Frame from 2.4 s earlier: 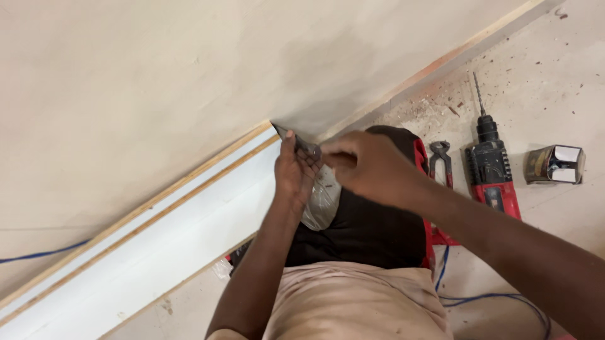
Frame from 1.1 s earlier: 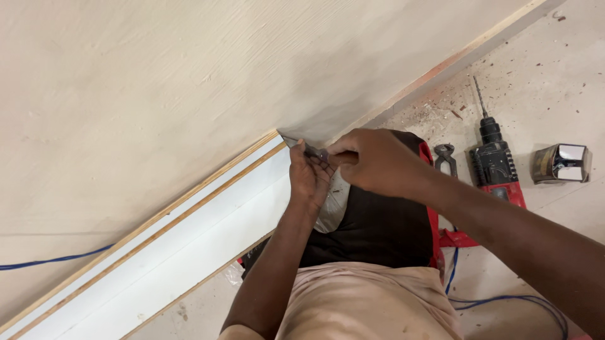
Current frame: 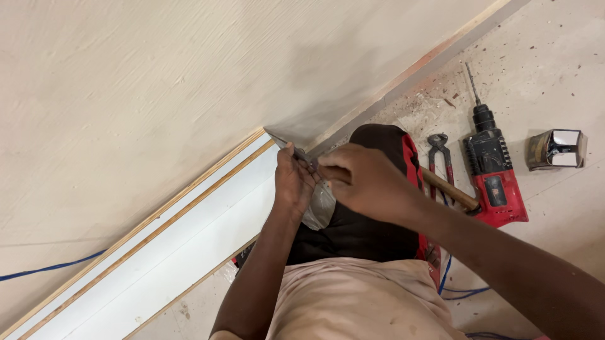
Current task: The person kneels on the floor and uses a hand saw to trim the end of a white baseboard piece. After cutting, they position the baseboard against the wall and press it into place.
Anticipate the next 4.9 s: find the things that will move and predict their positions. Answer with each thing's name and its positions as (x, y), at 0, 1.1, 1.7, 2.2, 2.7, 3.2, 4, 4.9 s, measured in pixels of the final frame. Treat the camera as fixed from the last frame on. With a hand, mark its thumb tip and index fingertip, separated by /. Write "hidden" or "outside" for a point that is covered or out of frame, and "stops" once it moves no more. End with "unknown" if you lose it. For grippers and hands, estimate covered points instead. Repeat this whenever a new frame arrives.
metal hand file with purple-brown handle: (307, 161) (318, 171) (344, 180) (348, 167) (336, 173) (330, 168) (321, 152) (320, 154)
long white laminated plywood baseboard: (161, 244) (147, 258) (158, 218) (169, 201) (188, 190) (183, 197) (178, 202) (171, 202)
left hand: (288, 144)/(305, 149) (291, 222)/(274, 189) (271, 209)/(276, 185) (255, 207)/(258, 170) (263, 186)/(244, 162) (255, 166)/(229, 179) (260, 167)/(233, 180) (261, 167)/(232, 176)
right hand: (335, 184)/(328, 166) (325, 203)/(320, 176) (341, 202)/(341, 181) (353, 200)/(352, 172) (355, 206)/(345, 172) (354, 190)/(343, 170) (344, 173)/(336, 153) (337, 176)/(330, 153)

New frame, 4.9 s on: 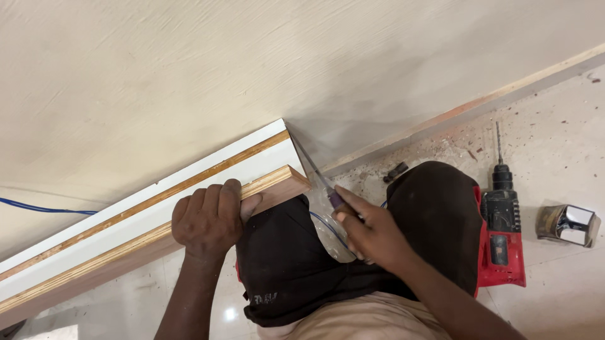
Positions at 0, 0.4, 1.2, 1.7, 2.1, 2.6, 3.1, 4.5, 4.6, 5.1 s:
metal hand file with purple-brown handle: (327, 187) (331, 185) (331, 187) (330, 185) (328, 189) (346, 217) (354, 224) (350, 216) (342, 198) (348, 209)
long white laminated plywood baseboard: (151, 227) (150, 227) (148, 235) (152, 234) (150, 238) (153, 236) (164, 231) (159, 232) stops
right hand: (339, 216)/(338, 188) (348, 211)/(343, 186) (347, 211)/(344, 190) (343, 208)/(340, 187) (342, 212)/(337, 189) (361, 243)/(353, 216) (373, 258)/(362, 226) (365, 245)/(354, 216) (359, 227)/(347, 201) (356, 235)/(347, 208)

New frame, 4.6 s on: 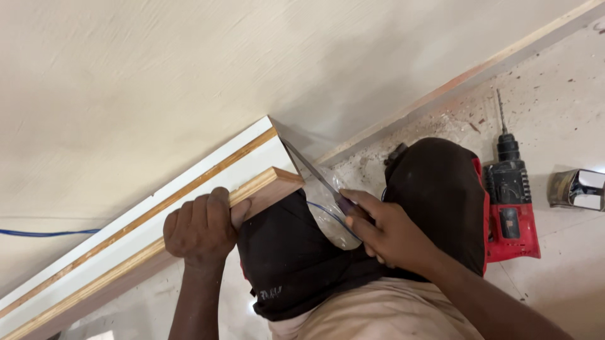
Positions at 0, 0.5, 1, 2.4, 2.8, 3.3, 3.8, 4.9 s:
metal hand file with purple-brown handle: (333, 193) (338, 204) (355, 230) (353, 226) (339, 205) (349, 227) (329, 193) (343, 229)
right hand: (350, 222)/(339, 195) (345, 230)/(338, 202) (371, 261)/(361, 227) (372, 258)/(360, 221) (359, 239)/(350, 207) (368, 261)/(355, 225) (344, 224)/(339, 200) (366, 264)/(356, 226)

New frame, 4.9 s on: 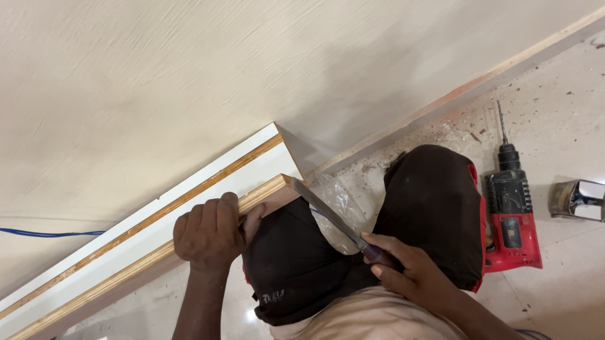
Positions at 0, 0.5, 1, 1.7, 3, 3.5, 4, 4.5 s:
metal hand file with purple-brown handle: (352, 236) (350, 228) (346, 228) (333, 208) (318, 194) (329, 201) (322, 191) (327, 195)
long white laminated plywood baseboard: (151, 241) (154, 261) (147, 266) (137, 272) (140, 270) (139, 263) (139, 258) (138, 257)
left hand: (263, 198)/(228, 203) (237, 189)/(214, 199) (217, 171)/(201, 186) (211, 169)/(198, 185) (213, 165)/(202, 179) (210, 159)/(200, 174) (213, 159)/(203, 172) (215, 158)/(204, 171)
right hand: (375, 271)/(364, 233) (366, 254)/(358, 230) (358, 250)/(351, 225) (349, 231)/(340, 204) (334, 217)/(326, 191) (345, 224)/(336, 196) (337, 216)/(332, 187) (342, 220)/(336, 191)

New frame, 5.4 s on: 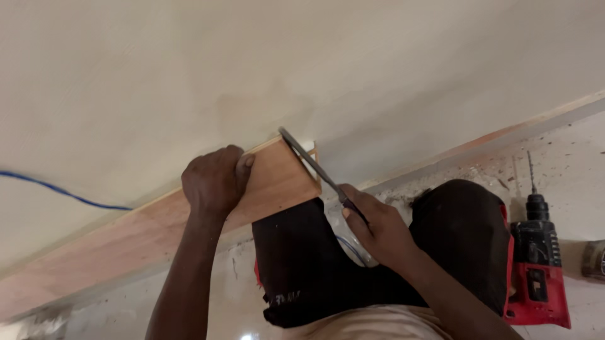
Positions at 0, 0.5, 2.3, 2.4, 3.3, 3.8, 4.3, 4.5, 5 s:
metal hand file with purple-brown handle: (332, 184) (329, 188) (537, 303) (543, 312) hidden hidden hidden hidden hidden
long white laminated plywood baseboard: (165, 234) (164, 237) hidden (295, 172) (194, 217) (185, 223) (199, 224) (206, 230) (211, 221)
blue electrical wire: (62, 192) (62, 192) (62, 192) (62, 192) (62, 192) (62, 192) (62, 192) (62, 192) (150, 112)
right hand: (348, 213)/(346, 189) (347, 218)/(344, 193) (528, 307)/(529, 301) (540, 314)/(537, 305) (414, 153)/(411, 143) (333, 159)/(340, 150) (337, 167)/(353, 152) (334, 173)/(344, 154) (343, 149)/(346, 135)

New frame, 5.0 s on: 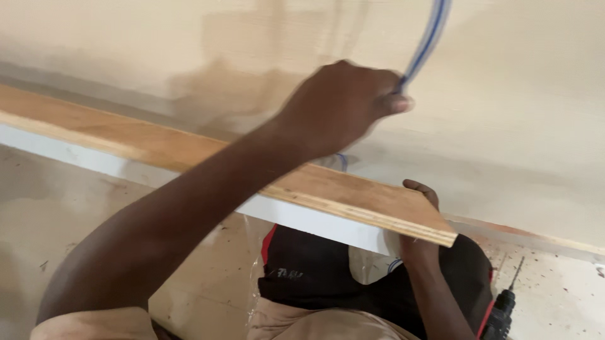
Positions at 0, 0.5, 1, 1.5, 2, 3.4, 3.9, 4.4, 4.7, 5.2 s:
long white laminated plywood baseboard: (227, 175) (211, 160) (231, 145) (264, 167) (304, 161) outside outside outside outside outside
blue electrical wire: (403, 87) (469, 223) (230, 134) (230, 134) hidden hidden hidden hidden hidden hidden
left hand: (406, 103)/(385, 106) (443, 259)/(401, 276) (255, 183)/(265, 178) (280, 179)/(285, 172) (332, 166)/(323, 149) outside outside outside outside outside
right hand: (405, 198)/(408, 186) (390, 175)/(384, 160) (410, 166)/(408, 153) (402, 277)/(409, 260) (455, 236)/(455, 227) unknown

